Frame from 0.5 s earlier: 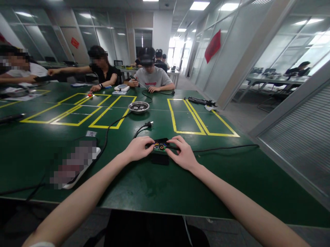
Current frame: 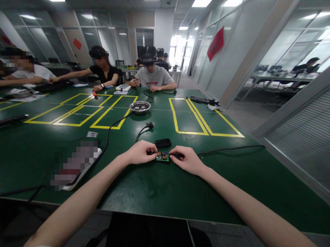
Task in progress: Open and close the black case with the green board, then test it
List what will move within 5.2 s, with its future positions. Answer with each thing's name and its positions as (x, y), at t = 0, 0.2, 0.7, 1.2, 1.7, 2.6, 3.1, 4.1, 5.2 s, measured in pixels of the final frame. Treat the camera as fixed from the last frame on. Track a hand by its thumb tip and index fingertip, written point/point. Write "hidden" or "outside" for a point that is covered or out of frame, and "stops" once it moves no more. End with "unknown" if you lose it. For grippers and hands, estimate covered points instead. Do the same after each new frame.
left hand: (156, 155)/(156, 157) (156, 154)/(155, 156) (155, 155)/(154, 156) (157, 154)/(152, 157) (156, 154)/(153, 157) (156, 154)/(152, 157) (157, 153)/(153, 156) (155, 148)/(155, 143) (156, 141)/(155, 144)
right hand: (171, 156)/(169, 157) (171, 157)/(169, 157) (167, 164)/(169, 159) (167, 161)/(167, 157) (170, 155)/(169, 155) (169, 148)/(165, 140) (170, 148)/(166, 149) (169, 150)/(164, 142) (170, 143)/(166, 143)

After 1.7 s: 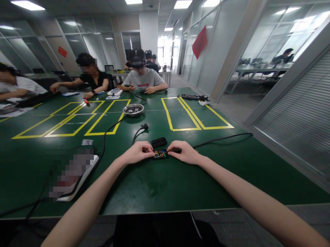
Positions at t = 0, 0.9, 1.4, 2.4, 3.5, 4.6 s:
black case lid: (159, 143) (160, 142) (161, 144) (159, 146) (159, 147) (160, 153)
left hand: (154, 154)/(151, 157) (154, 154)/(151, 158) (154, 154)/(151, 157) (152, 148)/(152, 144) (153, 141)/(152, 145) (157, 147)/(156, 149)
right hand: (168, 153)/(167, 153) (166, 147)/(162, 140) (167, 147)/(163, 148) (166, 149)/(161, 141) (166, 142)/(163, 142) (164, 149)/(161, 148)

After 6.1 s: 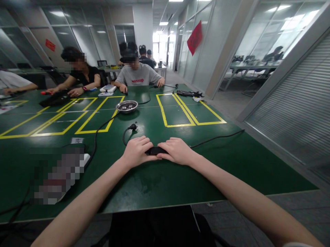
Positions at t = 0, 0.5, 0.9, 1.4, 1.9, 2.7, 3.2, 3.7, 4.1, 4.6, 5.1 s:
black case bottom half: (156, 153) (156, 152) (159, 154) (162, 159) (162, 157) (160, 154) (156, 148) (163, 153) (171, 131) (208, 113) (208, 123)
black case lid: (156, 150) (156, 148) (159, 150) (161, 156) (161, 154) (159, 150) (155, 146) (162, 151) (171, 129) (208, 111) (208, 120)
left hand: (162, 157)/(150, 151) (161, 156)/(148, 151) (161, 154)/(153, 147) (160, 150)/(157, 153) (160, 157)/(160, 150) (161, 157)/(157, 155) (155, 151)/(152, 147) (161, 157)/(158, 151) (152, 145)/(158, 137) (154, 149)/(159, 144) (154, 151)/(159, 146)
right hand: (154, 157)/(159, 151) (161, 153)/(159, 149) (162, 146)/(162, 151) (161, 147)/(163, 151) (164, 160)/(162, 155) (159, 158)/(160, 152) (169, 147)/(164, 139) (161, 156)/(164, 153) (173, 128)/(176, 131) (207, 114)/(212, 115) (205, 123)/(207, 120)

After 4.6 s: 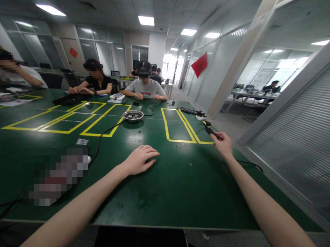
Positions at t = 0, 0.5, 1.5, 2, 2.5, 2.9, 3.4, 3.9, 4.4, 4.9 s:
green circuit board with black power cord: hidden hidden hidden hidden hidden (178, 151) (157, 169) (159, 170) (157, 168) (157, 166)
black case bottom half: (211, 132) (210, 142) (209, 141) (209, 142) (206, 143) (174, 156) (156, 170) stops
black case lid: (211, 130) (210, 140) (211, 138) (211, 138) (205, 140) (174, 146) (149, 167) (156, 154) stops
left hand: (155, 160)/(160, 156) (155, 163)/(160, 159) (156, 164)/(161, 161) (156, 164)/(161, 162) (156, 165)/(160, 162) (158, 166)/(162, 157) (159, 181)/(157, 164) (156, 182)/(157, 166) (159, 181)/(157, 163) (156, 170)/(157, 165)
right hand: (210, 133)/(215, 135) (207, 142)/(209, 139) (205, 141)/(209, 141) (205, 141)/(208, 140) (206, 143)/(209, 141) (177, 156)/(175, 150) (156, 175)/(153, 166) (158, 175)/(158, 170) (157, 173)/(156, 167) (158, 172)/(156, 165)

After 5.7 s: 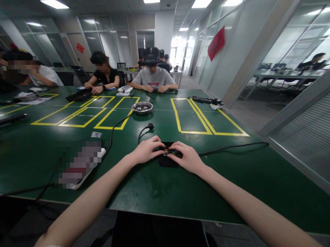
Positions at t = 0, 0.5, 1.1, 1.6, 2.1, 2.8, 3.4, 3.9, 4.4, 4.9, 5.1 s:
green circuit board with black power cord: (168, 152) (168, 153) (168, 155) (168, 159) (168, 156) (167, 155) (166, 152) stops
black case bottom half: (168, 162) (168, 162) (168, 162) (168, 162) (168, 162) (167, 158) (167, 155) stops
left hand: (164, 152)/(165, 149) (161, 151)/(156, 154) (158, 152)/(155, 154) (158, 158)/(159, 158) (157, 156)/(159, 156) (157, 154)/(156, 157) (154, 143)/(157, 145) (158, 144)/(158, 144) stops
right hand: (168, 155)/(168, 151) (177, 154)/(178, 153) (179, 152)/(179, 158) (178, 156)/(178, 160) (177, 156)/(176, 157) (177, 156)/(176, 158) (177, 146)/(175, 148) (176, 145)/(171, 146) stops

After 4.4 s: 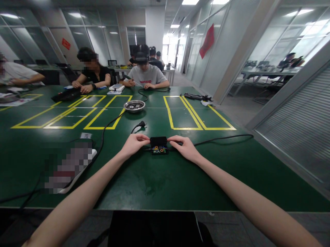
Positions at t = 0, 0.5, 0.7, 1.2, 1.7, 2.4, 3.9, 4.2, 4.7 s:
black case bottom half: (160, 152) (160, 152) (160, 152) (160, 152) (159, 152) (159, 153) (163, 155) (168, 153) (164, 154)
black case lid: (159, 141) (159, 142) (159, 142) (160, 147) (159, 148) (159, 149) (163, 151) (168, 149) (164, 151)
left hand: (150, 142)/(150, 141) (151, 142)/(150, 142) (150, 141)/(150, 142) (151, 146)/(150, 148) (156, 147)/(149, 150) (164, 156)/(153, 153) (162, 158)/(168, 144) (158, 151)/(169, 143) (162, 157)/(163, 146)
right hand: (170, 142)/(165, 142) (170, 142)/(166, 142) (170, 142)/(166, 143) (169, 145)/(168, 147) (166, 149)/(165, 147) (165, 155)/(165, 151) (165, 149)/(172, 155) (170, 144)/(178, 157) (166, 156)/(163, 151)

